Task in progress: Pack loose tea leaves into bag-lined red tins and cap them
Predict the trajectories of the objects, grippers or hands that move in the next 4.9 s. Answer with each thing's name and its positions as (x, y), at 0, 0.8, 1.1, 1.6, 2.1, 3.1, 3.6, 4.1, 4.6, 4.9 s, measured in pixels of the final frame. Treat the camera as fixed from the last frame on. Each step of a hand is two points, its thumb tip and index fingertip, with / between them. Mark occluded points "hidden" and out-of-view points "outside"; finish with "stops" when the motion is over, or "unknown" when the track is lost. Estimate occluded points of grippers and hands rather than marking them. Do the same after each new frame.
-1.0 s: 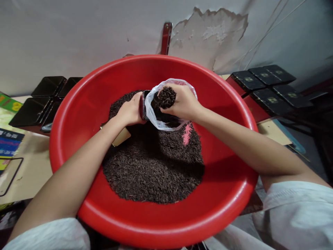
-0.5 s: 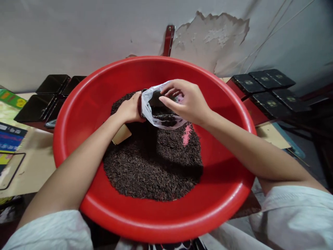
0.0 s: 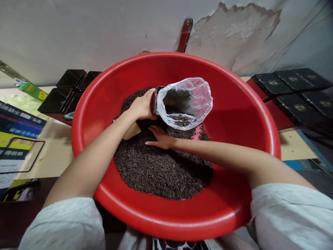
handful of loose tea leaves: hidden hidden hidden (167, 132) (197, 83) hidden hidden hidden hidden (144, 152)
right hand: (144, 148)/(147, 130) (150, 171)/(145, 155) (150, 162)/(150, 155) (155, 144)/(149, 138) (183, 74)/(183, 79) (151, 163)/(148, 156) (144, 149)/(147, 137) (146, 170)/(138, 155) (145, 169)/(145, 162) (143, 168)/(144, 160)

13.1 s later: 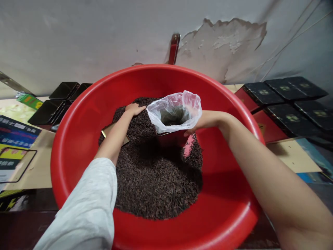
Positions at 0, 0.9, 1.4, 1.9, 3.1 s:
red tin lined with a plastic bag: (174, 122) (170, 124) (165, 126) (161, 128) (171, 126)
left hand: (146, 107)/(139, 108) (159, 166)/(154, 146) unknown

